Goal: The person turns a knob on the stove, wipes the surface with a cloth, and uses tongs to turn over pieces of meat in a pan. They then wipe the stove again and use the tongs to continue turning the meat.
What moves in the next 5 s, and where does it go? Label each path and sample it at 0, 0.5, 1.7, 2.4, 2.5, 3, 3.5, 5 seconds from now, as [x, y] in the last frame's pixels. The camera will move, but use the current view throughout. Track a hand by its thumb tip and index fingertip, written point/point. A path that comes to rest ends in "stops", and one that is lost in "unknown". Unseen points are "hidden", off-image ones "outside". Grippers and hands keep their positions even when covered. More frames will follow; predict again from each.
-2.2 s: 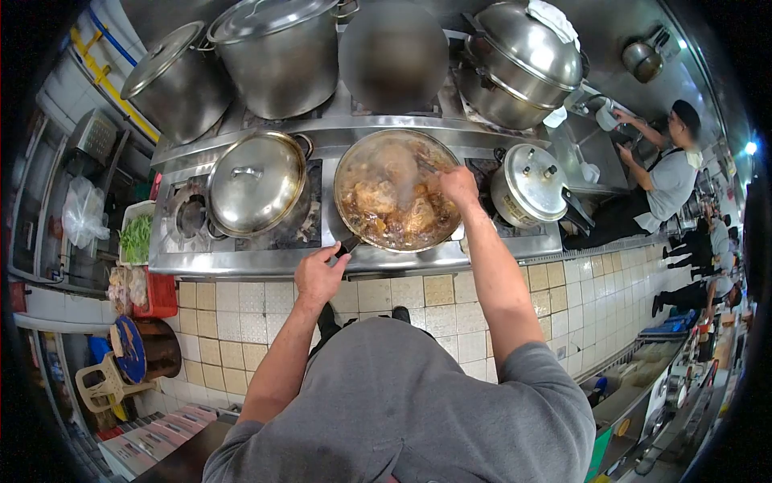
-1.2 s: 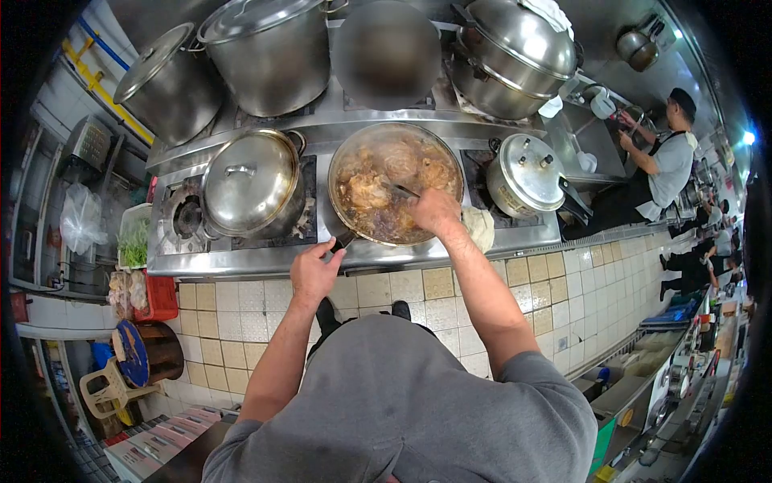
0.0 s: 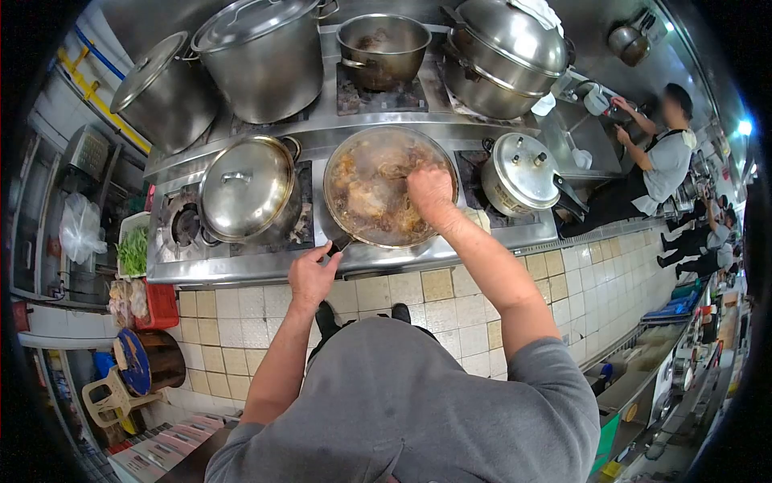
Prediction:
metal tongs: [417, 168] [427, 170] [438, 176] [451, 183] [455, 183] [442, 168] [444, 171] [424, 158]
right hand: [418, 180]/[422, 178] [435, 180]/[439, 180] [448, 187]/[453, 187] [461, 197]/[465, 197] [465, 192]/[469, 193] [452, 173]/[455, 173] [454, 181]/[458, 182] [436, 166]/[439, 165]

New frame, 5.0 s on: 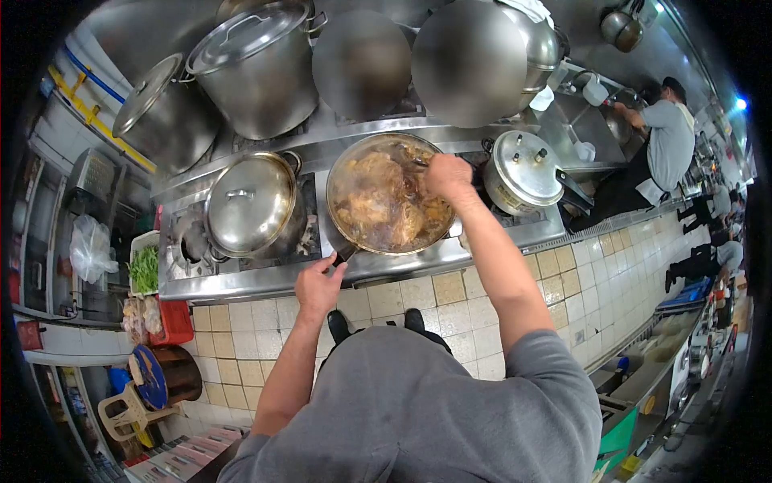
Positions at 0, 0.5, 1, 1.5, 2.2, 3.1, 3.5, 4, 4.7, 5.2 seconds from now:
metal tongs: [422, 163] [447, 192] [488, 258] [496, 411] [497, 391] [515, 381] [506, 367] stops
left hand: [344, 264]/[333, 253] [344, 264]/[333, 254] [350, 313]/[329, 286] [302, 390]/[294, 383] [307, 391]/[302, 383] [359, 407]/[349, 400] [362, 419]/[351, 414] [364, 416]/[353, 411] [366, 416]/[356, 411] [370, 419]/[358, 413]
right hand: [435, 171]/[438, 169] [461, 201]/[466, 199] [488, 271]/[491, 263] [489, 408]/[489, 416] [494, 393]/[485, 402] [506, 388]/[508, 394] [501, 376]/[504, 379] [499, 380]/[501, 388] stops

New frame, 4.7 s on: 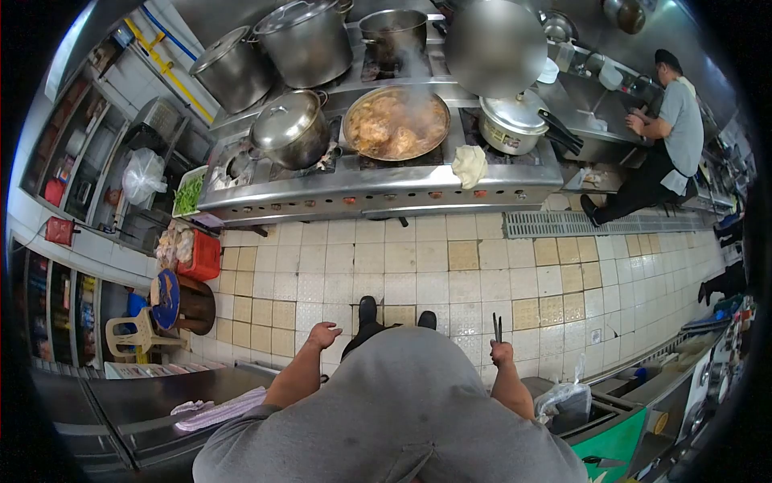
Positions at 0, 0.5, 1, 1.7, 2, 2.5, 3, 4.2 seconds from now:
metal tongs: [497, 330] [498, 323] [513, 321] [481, 297] [482, 319] [489, 347] [464, 334] [385, 323]
left hand: [341, 328]/[335, 325] [344, 329]/[336, 326] [345, 326]/[339, 324] [299, 279]/[297, 280] [285, 245]/[282, 244] [250, 159]/[248, 159] [280, 280]/[282, 282] [305, 334]/[302, 314]
right hand: [490, 337]/[491, 348] [491, 331]/[493, 342] [505, 329]/[507, 339] [472, 305]/[471, 316] [472, 319]/[467, 330] [476, 348]/[471, 355] [454, 336]/[448, 345] [375, 328]/[374, 336]

